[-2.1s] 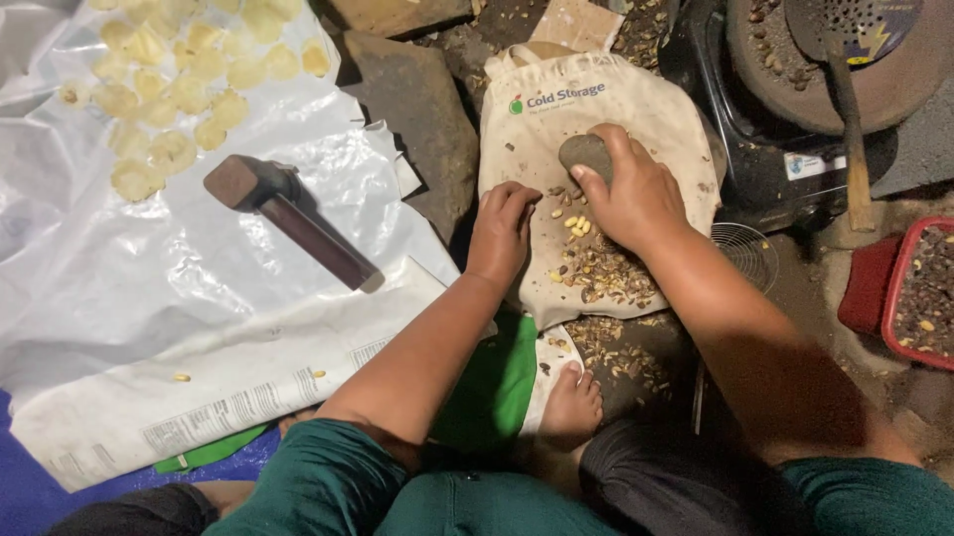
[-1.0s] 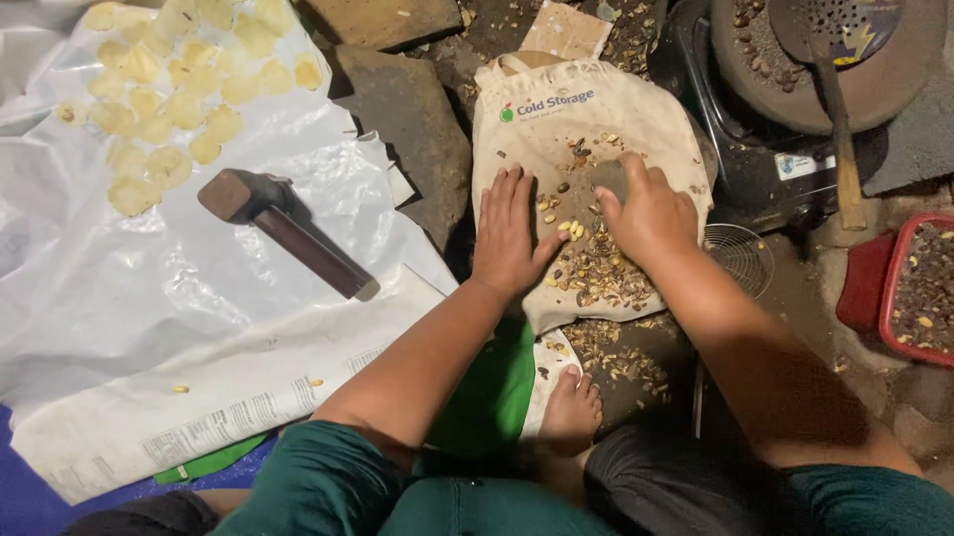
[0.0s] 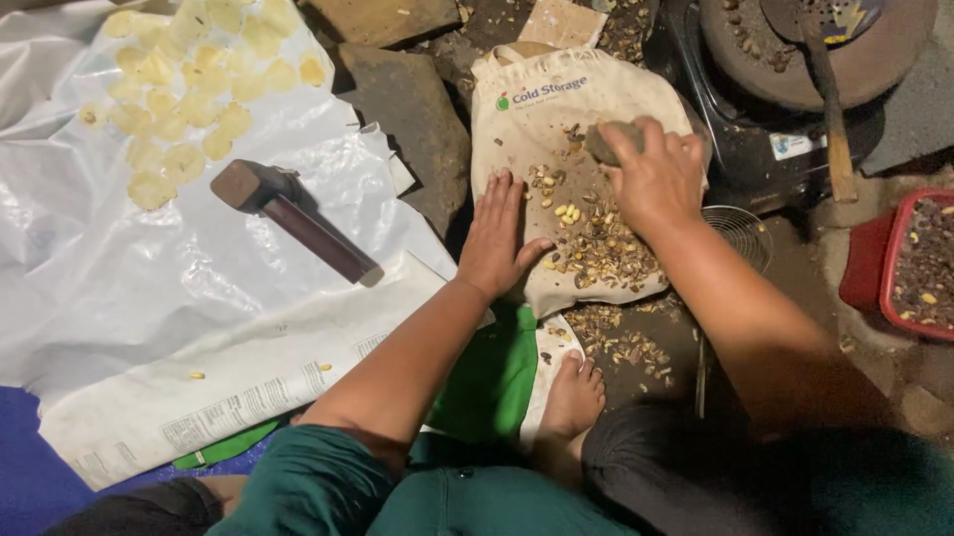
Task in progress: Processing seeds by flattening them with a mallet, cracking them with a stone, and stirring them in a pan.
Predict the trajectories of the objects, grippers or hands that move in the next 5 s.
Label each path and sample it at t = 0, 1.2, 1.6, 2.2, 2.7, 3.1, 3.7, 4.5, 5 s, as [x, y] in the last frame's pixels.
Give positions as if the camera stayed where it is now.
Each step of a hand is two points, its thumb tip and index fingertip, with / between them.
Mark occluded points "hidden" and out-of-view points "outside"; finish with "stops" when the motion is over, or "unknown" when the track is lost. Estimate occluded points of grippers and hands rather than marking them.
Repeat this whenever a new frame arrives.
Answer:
round grey stone: [613, 143] [631, 149] stops
handful of pale yellow shelled seeds: [566, 213] [569, 213] [558, 211] [597, 183] [558, 169] [575, 166] [576, 208] [417, 258] [224, 193]
left hand: [554, 242]/[519, 178] [539, 232]/[526, 227] [518, 239]/[505, 261] [532, 202]/[527, 191] [497, 206]/[497, 233] [538, 239]/[536, 241] [529, 235]/[528, 233] [409, 232]/[426, 223] [192, 178]/[220, 170]
right hand: [610, 156]/[607, 125] [578, 201]/[578, 201] [557, 223]/[564, 208] [604, 158]/[582, 169] [544, 183]/[542, 172] [570, 181]/[563, 175] [563, 222]/[564, 219] [564, 291]/[544, 265] [259, 216]/[298, 189]

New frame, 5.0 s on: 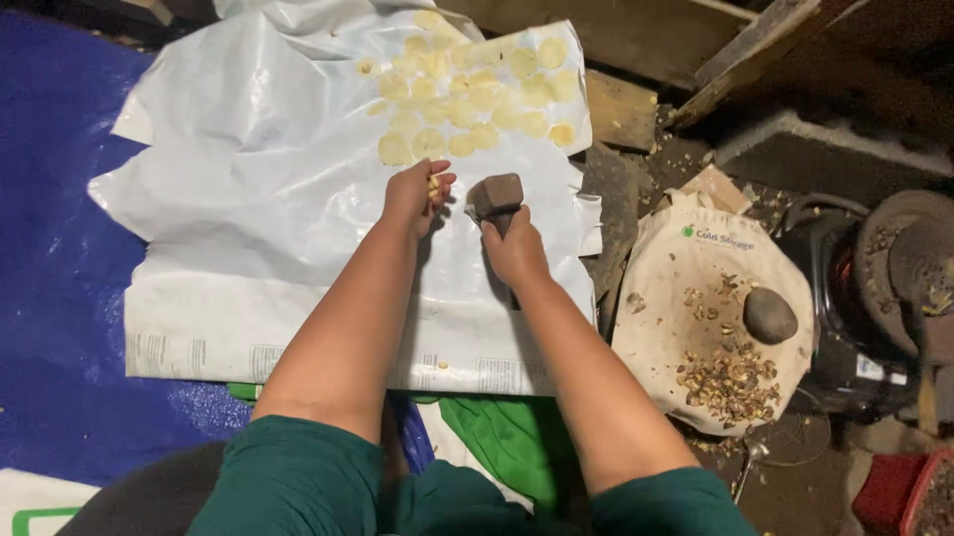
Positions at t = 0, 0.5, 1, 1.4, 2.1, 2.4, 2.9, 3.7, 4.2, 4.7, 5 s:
brown square-headed mallet: [501, 219] [572, 251] [646, 151] [581, 195] [560, 218] [596, 192] [583, 200] [667, 110] [593, 149] [570, 173] [640, 121]
handful of pale yellow shelled seeds: [434, 185] [508, 191] [540, 202] [504, 188] hidden hidden hidden [540, 167] [528, 175] [515, 183] [545, 174]
left hand: [423, 162]/[443, 166] [510, 193]/[511, 186] [541, 206]/[532, 200] [506, 194]/[500, 184] [514, 196]/[507, 194] [506, 194]/[499, 196] [510, 199]/[501, 189] [536, 173]/[543, 138] [506, 192]/[505, 183] [514, 190]/[510, 184] [543, 178]/[536, 176]
right hand: [485, 224]/[511, 216] [554, 247]/[598, 250] [624, 154]/[643, 148] [561, 192]/[586, 201] [560, 216]/[589, 212] [577, 189]/[608, 195] [564, 199]/[603, 201] [650, 104]/[658, 110] [571, 146]/[608, 144] [559, 171]/[588, 174] [626, 124]/[633, 115]

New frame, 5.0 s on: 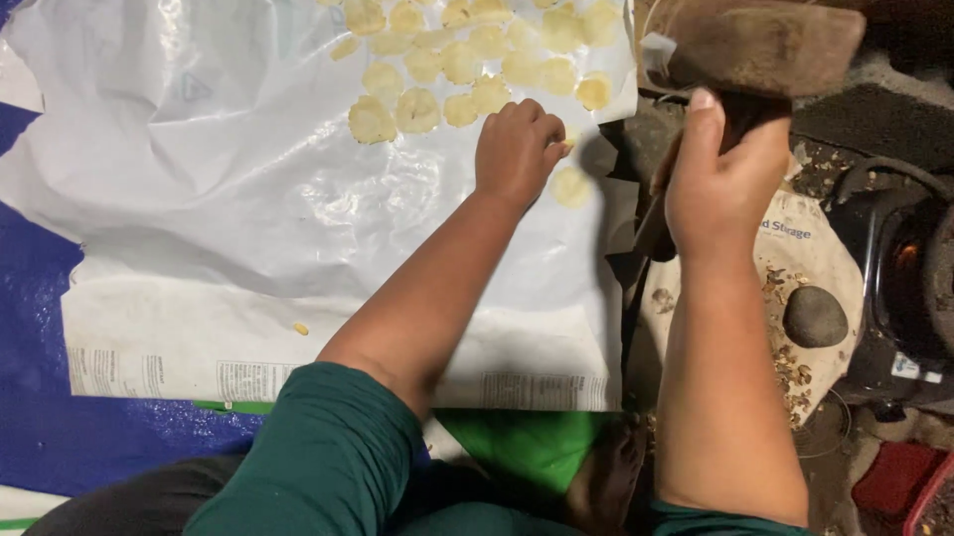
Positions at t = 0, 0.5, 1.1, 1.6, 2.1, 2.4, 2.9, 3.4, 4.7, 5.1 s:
brown square-headed mallet: [730, 101] [635, 127] [588, 133] [665, 126] [582, 149] [566, 167] [558, 187] [548, 168] [545, 133] [640, 94]
handful of pale yellow shelled seeds: [566, 143] [533, 154] [490, 167] [530, 171] [487, 166] hidden hidden hidden hidden hidden
left hand: [563, 148]/[554, 145] [506, 164]/[506, 152] [496, 169]/[491, 157] [532, 176]/[522, 171] [490, 178]/[483, 156] [498, 176]/[495, 168] [492, 166]/[481, 142] [481, 179]/[479, 173] [469, 176]/[475, 169] [500, 154]/[502, 144]
right hand: [706, 103]/[717, 87] [605, 130]/[638, 142] [566, 143]/[605, 140] [624, 128]/[656, 139] [560, 154]/[587, 164] [541, 176]/[580, 173] [536, 203]/[571, 197] [533, 178]/[563, 179] [530, 148]/[570, 142] [596, 106]/[619, 126]

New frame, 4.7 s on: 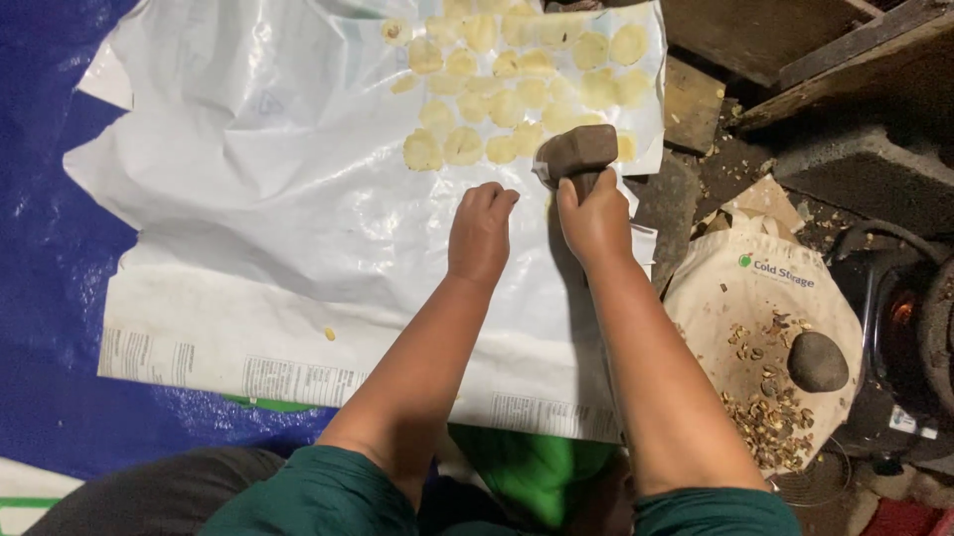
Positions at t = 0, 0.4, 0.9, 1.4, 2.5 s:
brown square-headed mallet: [578, 173] [675, 145] [575, 165] [588, 146] [537, 198]
left hand: [508, 205]/[514, 199] [536, 188]/[539, 179] [521, 228]/[523, 212] [506, 233]/[485, 224] [471, 200]/[473, 176]
right hand: [565, 185]/[600, 183] [635, 152]/[653, 171] [558, 176]/[586, 176] [570, 155]/[598, 157] [526, 216]/[564, 199]

